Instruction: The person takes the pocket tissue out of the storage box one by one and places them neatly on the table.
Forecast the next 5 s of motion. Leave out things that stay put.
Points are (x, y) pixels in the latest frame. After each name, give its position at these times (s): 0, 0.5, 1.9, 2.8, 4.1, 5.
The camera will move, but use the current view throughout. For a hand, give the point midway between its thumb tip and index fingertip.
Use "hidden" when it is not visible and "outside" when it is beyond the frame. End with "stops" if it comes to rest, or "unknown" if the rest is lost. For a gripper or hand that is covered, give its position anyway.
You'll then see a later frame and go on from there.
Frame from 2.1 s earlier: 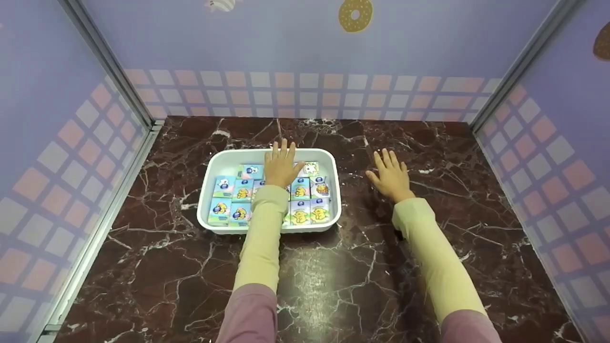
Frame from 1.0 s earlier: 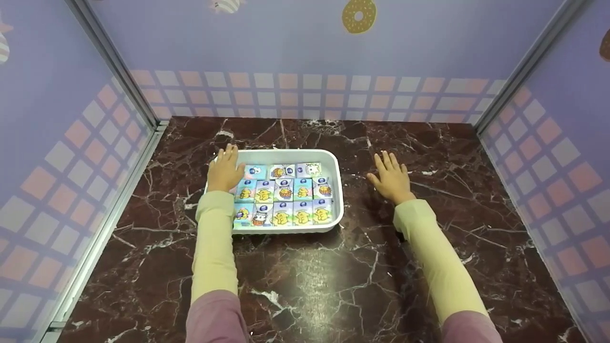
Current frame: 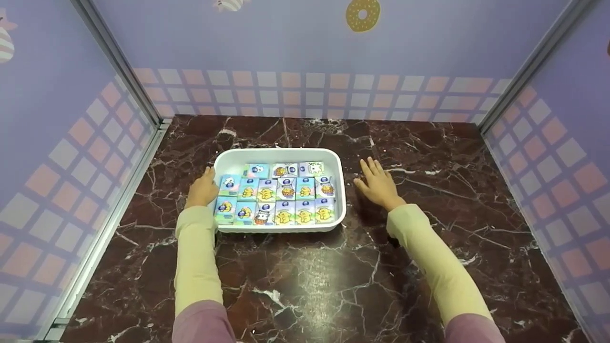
right hand: (354, 167) (342, 175) (311, 196) (314, 203) (316, 200) (319, 187)

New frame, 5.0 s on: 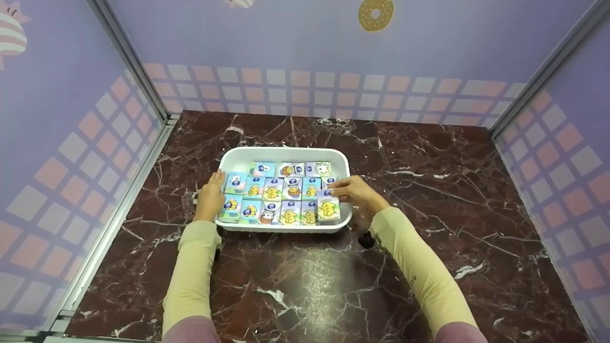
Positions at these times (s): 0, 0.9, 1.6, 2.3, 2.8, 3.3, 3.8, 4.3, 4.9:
purple tissue pack with yellow cartoon: (328, 207) (378, 189) (369, 190) stops
purple tissue pack with yellow cartoon: (309, 213) (309, 213) (309, 213) (309, 213) (309, 213) (309, 213) (309, 213) (310, 212) (319, 194)
right hand: (326, 188) (377, 172) (373, 179) (372, 166) (338, 166) (319, 192) (315, 198) (314, 203) (323, 185)

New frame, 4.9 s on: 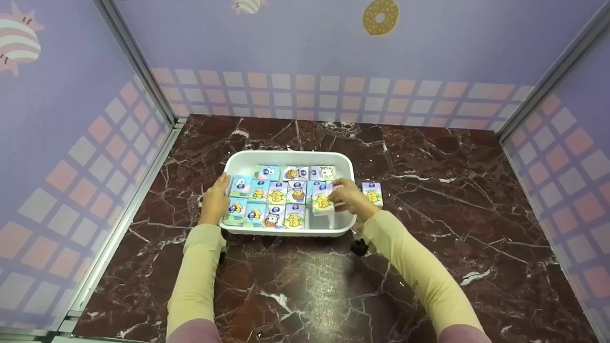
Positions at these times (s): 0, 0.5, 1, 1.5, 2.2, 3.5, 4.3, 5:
purple tissue pack with yellow cartoon: (323, 198) (354, 178) (386, 181) (393, 191) (390, 194) stops
right hand: (327, 188) (357, 168) (391, 172) (398, 182) (396, 186) (337, 169) (330, 182) (331, 185)

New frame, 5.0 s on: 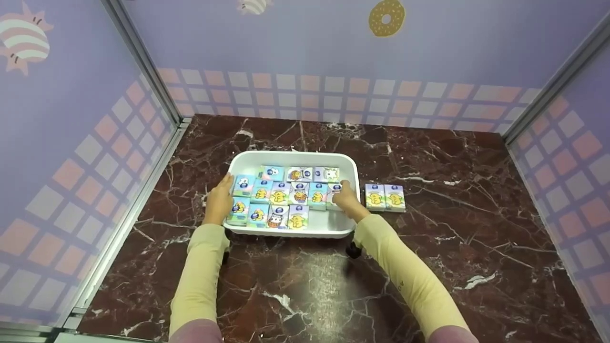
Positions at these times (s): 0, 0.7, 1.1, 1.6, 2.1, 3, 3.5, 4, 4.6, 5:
purple tissue pack with basket cartoon: (335, 195) (333, 196) (332, 193) (331, 186) (340, 173) (384, 168) (406, 177) (417, 188) (414, 197) (413, 197)
right hand: (335, 186) (336, 186) (333, 184) (330, 181) (342, 169) (387, 166) (410, 174) (422, 184) (421, 190) (419, 193)

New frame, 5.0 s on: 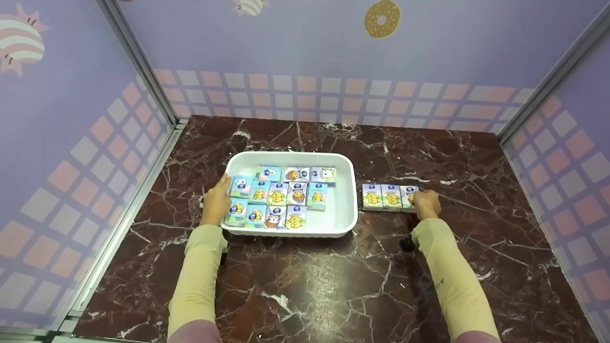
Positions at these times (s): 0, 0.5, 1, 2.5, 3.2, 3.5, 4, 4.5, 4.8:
purple tissue pack with yellow cartoon: (295, 217) (295, 217) (295, 217) (295, 217) (295, 217) (295, 217) (295, 216) (305, 202) (318, 188)
right hand: (416, 192) (410, 176) (372, 170) (304, 205) (300, 207) (299, 209) (299, 209) (308, 193) (323, 177)

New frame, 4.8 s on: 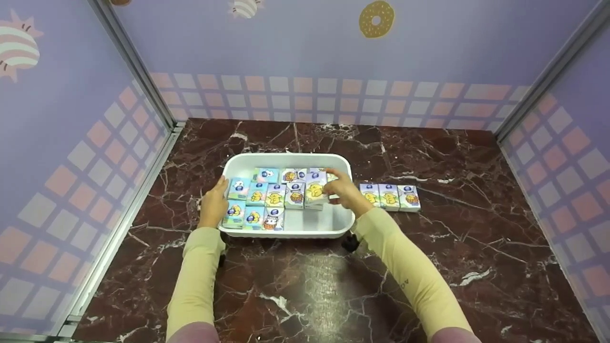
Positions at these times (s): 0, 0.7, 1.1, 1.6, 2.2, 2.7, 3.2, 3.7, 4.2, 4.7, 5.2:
purple tissue pack with yellow cartoon: (315, 189) (360, 170) (390, 173) (416, 179) (431, 192) (427, 197) stops
right hand: (320, 178) (365, 162) (396, 167) (422, 173) (437, 186) (431, 192) (418, 173) (375, 164) (340, 173) (322, 186) (317, 191)

